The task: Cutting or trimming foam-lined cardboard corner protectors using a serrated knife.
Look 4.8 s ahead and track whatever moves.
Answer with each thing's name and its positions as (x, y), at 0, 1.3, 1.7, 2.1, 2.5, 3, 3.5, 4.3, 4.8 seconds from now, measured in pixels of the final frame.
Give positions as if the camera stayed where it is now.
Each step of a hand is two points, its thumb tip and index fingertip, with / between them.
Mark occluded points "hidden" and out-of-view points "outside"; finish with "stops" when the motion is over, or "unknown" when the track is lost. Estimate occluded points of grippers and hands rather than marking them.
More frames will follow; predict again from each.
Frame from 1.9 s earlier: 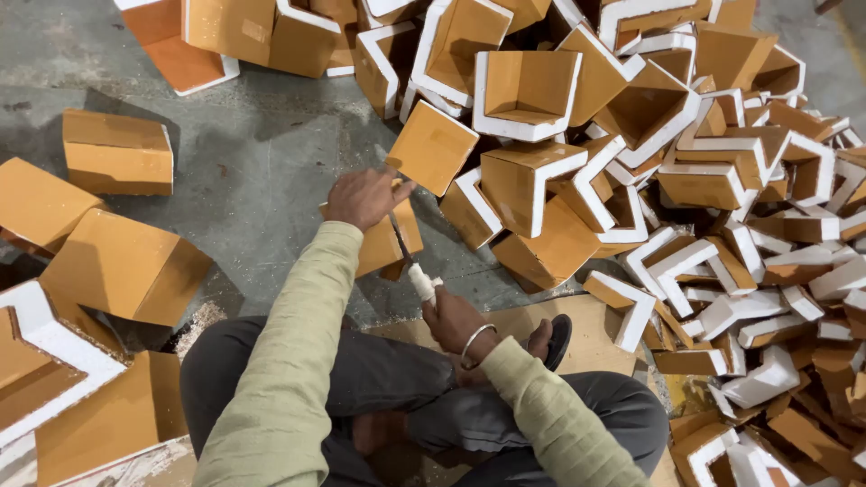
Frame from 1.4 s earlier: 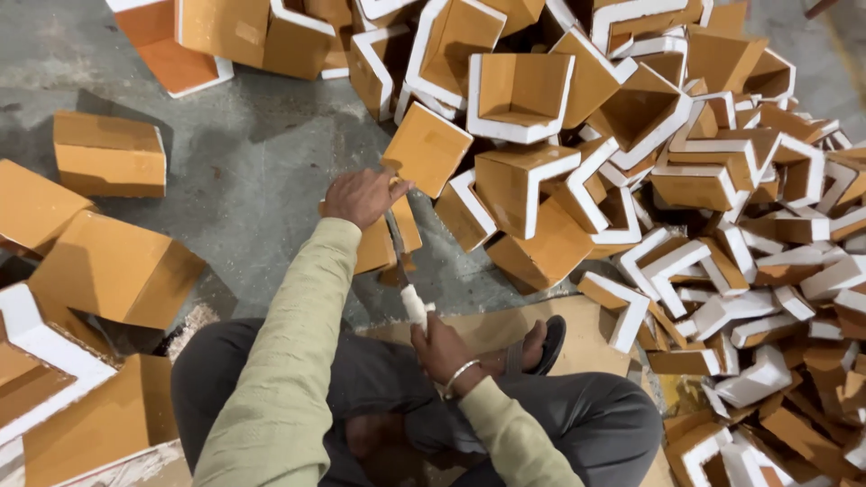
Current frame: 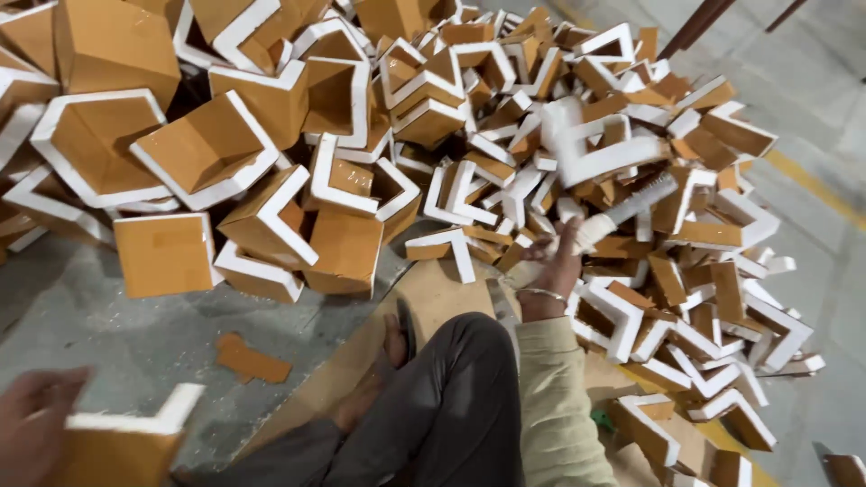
serrated knife with white wrapped handle: (602, 225) (304, 312) hidden hidden hidden (363, 304) (382, 233) (332, 313) (255, 363)
foam-lined cardboard corner protector: (122, 446) (152, 392) (174, 359) outside outside stops
foam-lined cardboard corner protector: (165, 253) (165, 253) (165, 253) (165, 253) (165, 253) (165, 253) (186, 239) (192, 359) (188, 360)
small torn brown cardboard scrap: (252, 358) (324, 343) hidden hidden hidden hidden hidden hidden hidden
left hand: (86, 377)/(85, 387) outside outside outside outside outside (242, 272)/(164, 235) (140, 351)/(152, 346) (163, 351)/(137, 335)
right hand: (560, 223)/(548, 231) (313, 347)/(317, 310) (443, 219)/(434, 201) (354, 228)/(336, 211) (384, 230)/(368, 214) (363, 323)/(366, 318) (371, 271)/(371, 276) (352, 341)/(356, 309) (274, 391)/(284, 368)

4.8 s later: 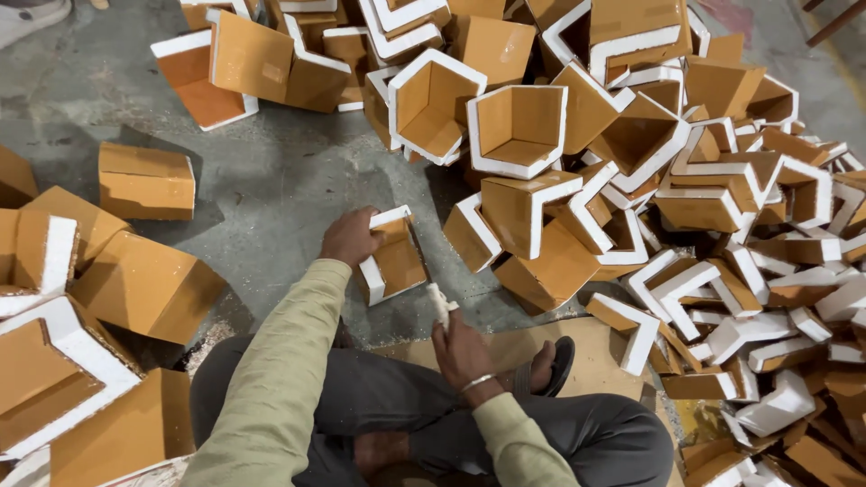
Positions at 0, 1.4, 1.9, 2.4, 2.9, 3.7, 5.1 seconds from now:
serrated knife with white wrapped handle: (436, 294) (410, 266) (395, 232) (405, 269) (413, 288) (402, 264) (411, 301)
right hand: (435, 325)/(450, 313) (411, 294)/(425, 287) (401, 260)/(412, 261) (409, 295)/(422, 296) (416, 314)/(430, 310) (407, 288)/(417, 288) (414, 328)/(428, 324)

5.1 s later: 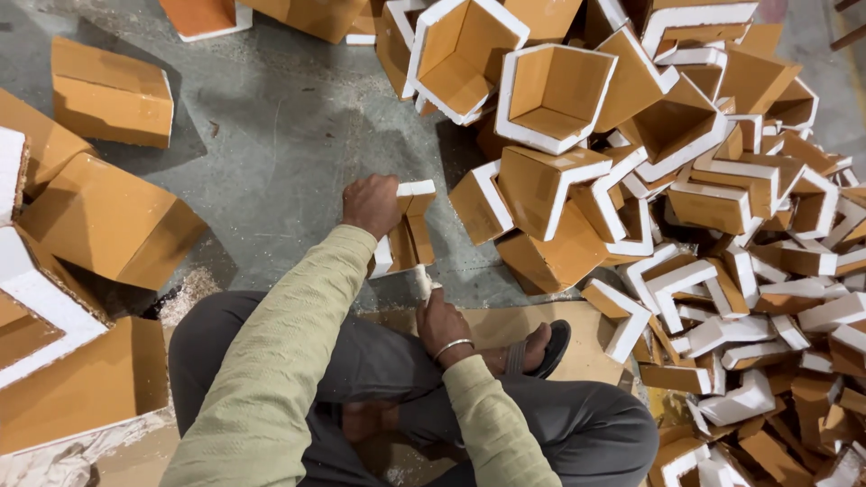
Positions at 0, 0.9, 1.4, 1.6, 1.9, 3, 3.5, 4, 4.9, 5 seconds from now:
serrated knife with white wrapped handle: (421, 273) (433, 285) (433, 283) (433, 282) (429, 281) (442, 310) (430, 267) (424, 278) (414, 247) (412, 236)
foam-lined cardboard corner protector: (401, 229) (404, 222) (405, 223) (404, 222) (404, 222) (397, 238) (393, 221) (388, 214) (383, 209) (382, 206)
left hand: (387, 201)/(391, 192) (393, 203)/(393, 187) (391, 200)/(392, 188) (390, 201)/(392, 189) (390, 200)/(392, 188) (387, 216)/(382, 201) (414, 236)/(405, 220) (393, 232)/(390, 228) (396, 224)/(390, 221) (403, 231)/(389, 222)
right hand: (421, 303)/(435, 298) (436, 317)/(449, 313) (436, 313)/(448, 308) (435, 313)/(448, 309) (433, 312)/(446, 309) (448, 345)/(462, 336) (432, 305)/(446, 299) (424, 314)/(439, 308) (414, 281)/(428, 279) (414, 273)/(428, 268)

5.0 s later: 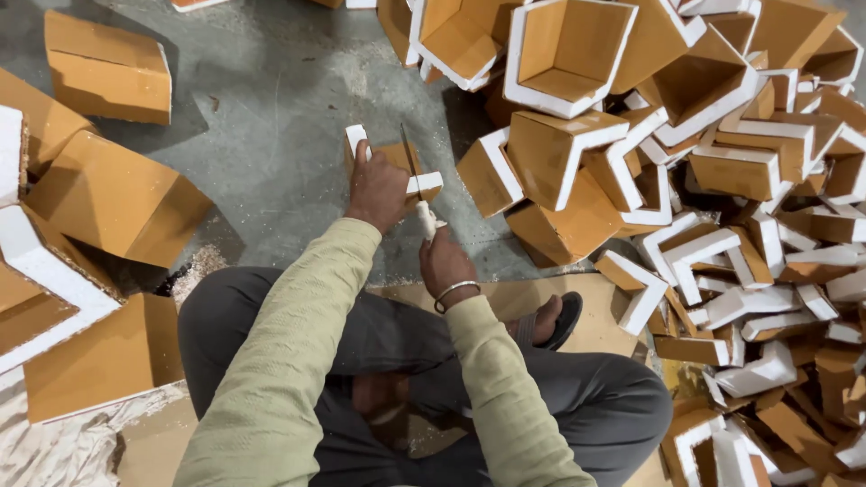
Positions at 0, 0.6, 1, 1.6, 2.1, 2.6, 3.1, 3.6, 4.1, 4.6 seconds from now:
serrated knife with white wrapped handle: (422, 207) (419, 211) (424, 210) (422, 206) (419, 212) (454, 282) (445, 252) (446, 272) (450, 278) (436, 238)
foam-lined cardboard corner protector: (391, 176) (390, 175) (395, 167) (397, 168) (398, 172) (413, 216) (411, 201) (411, 199) (411, 179) (405, 171)
left hand: (413, 202)/(399, 193) (404, 196)/(398, 194) (410, 202)/(403, 190) (410, 199)/(406, 188) (411, 192)/(407, 184) (423, 229)/(407, 195) (469, 191)/(429, 177) (465, 186)/(424, 173) (455, 153)/(415, 149) (446, 141)/(401, 144)
right hand: (425, 244)/(439, 240) (422, 247)/(435, 242) (427, 246)/(437, 246) (424, 239)/(434, 240) (424, 243)/(434, 243) (460, 320)/(475, 314) (450, 285)/(462, 282) (451, 303)/(464, 302) (453, 313)/(467, 305) (442, 272)/(454, 273)

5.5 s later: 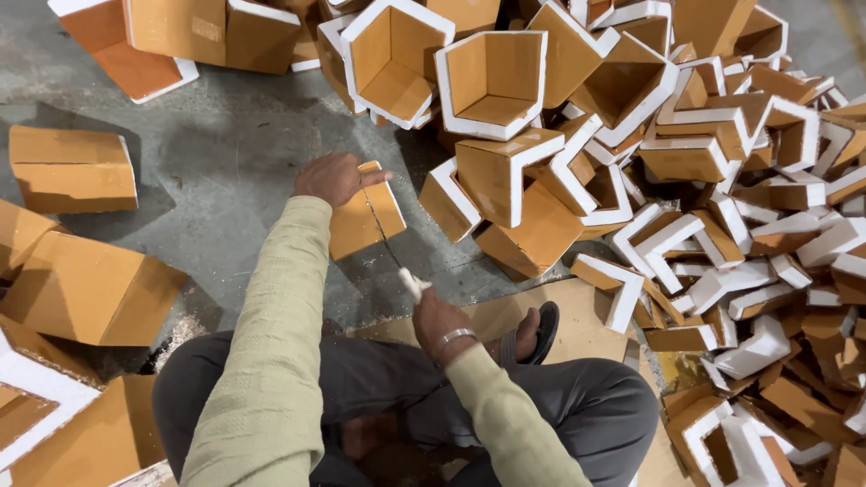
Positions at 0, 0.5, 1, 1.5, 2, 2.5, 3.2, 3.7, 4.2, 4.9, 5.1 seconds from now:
serrated knife with white wrapped handle: (405, 275) (418, 299) (408, 318) (393, 324) (431, 302) (426, 297) (423, 321) (404, 329) (399, 333) (417, 314) (456, 282)
foam-lined cardboard corner protector: (361, 212) (364, 217) (438, 275) (528, 273) (169, 253) outside outside stops
foam-lined cardboard corner protector: (491, 84) (491, 84) (491, 84) (491, 84) (491, 84) (491, 84) (491, 84) (491, 84) (493, 93) (435, 147) (352, 212)
left hand: (391, 178)/(351, 184) (386, 183)/(351, 184) (480, 236)/(454, 216) (555, 252)/(523, 221) (202, 203)/(146, 195) outside (324, 232)/(318, 229) (510, 203)/(464, 143) (485, 134)/(459, 109) (388, 108)/(379, 95) (325, 174)/(319, 167)
right hand: (416, 306)/(427, 298) (433, 325)/(442, 319) (417, 347)/(422, 340) (414, 358)/(417, 349) (445, 327)/(454, 314) (442, 324)/(451, 311) (433, 354)/(444, 341) (407, 349)/(422, 339) (408, 349)/(418, 342) (422, 340)/(433, 329) (450, 321)/(465, 314)

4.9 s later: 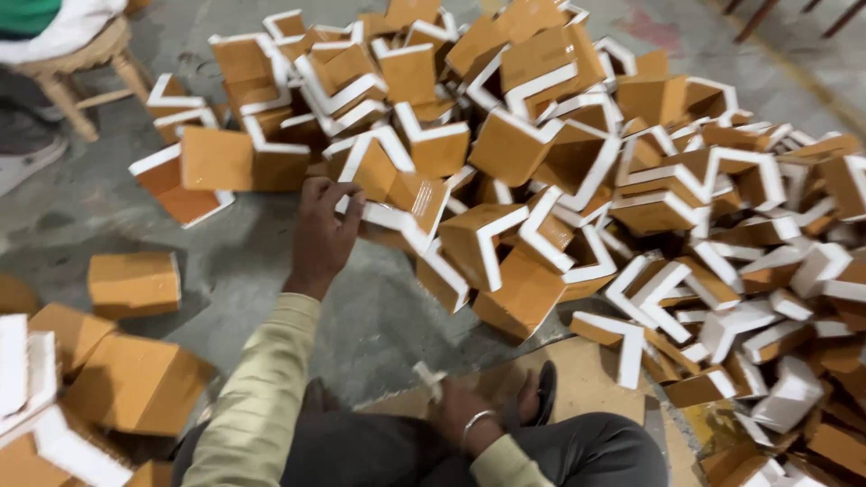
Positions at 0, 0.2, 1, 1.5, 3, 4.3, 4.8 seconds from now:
serrated knife with white wrapped handle: (426, 376) (460, 341) (396, 331) (395, 332) (375, 295) (401, 340) (402, 341)
foam-lined cardboard corner protector: (395, 216) (341, 280) (358, 311) (358, 310) (354, 311) (361, 311) (362, 311)
left hand: (360, 195)/(354, 187) (323, 253)/(319, 250) (360, 305)/(344, 281) (360, 305)/(343, 273) (357, 295)/(354, 285) (357, 292)/(359, 285) (361, 291)/(362, 284)
right hand: (433, 402)/(444, 391) (459, 380)/(474, 372) (400, 361)/(416, 351) (398, 361)/(412, 349) (381, 325)/(395, 321) (404, 363)/(419, 352) (408, 365)/(421, 355)

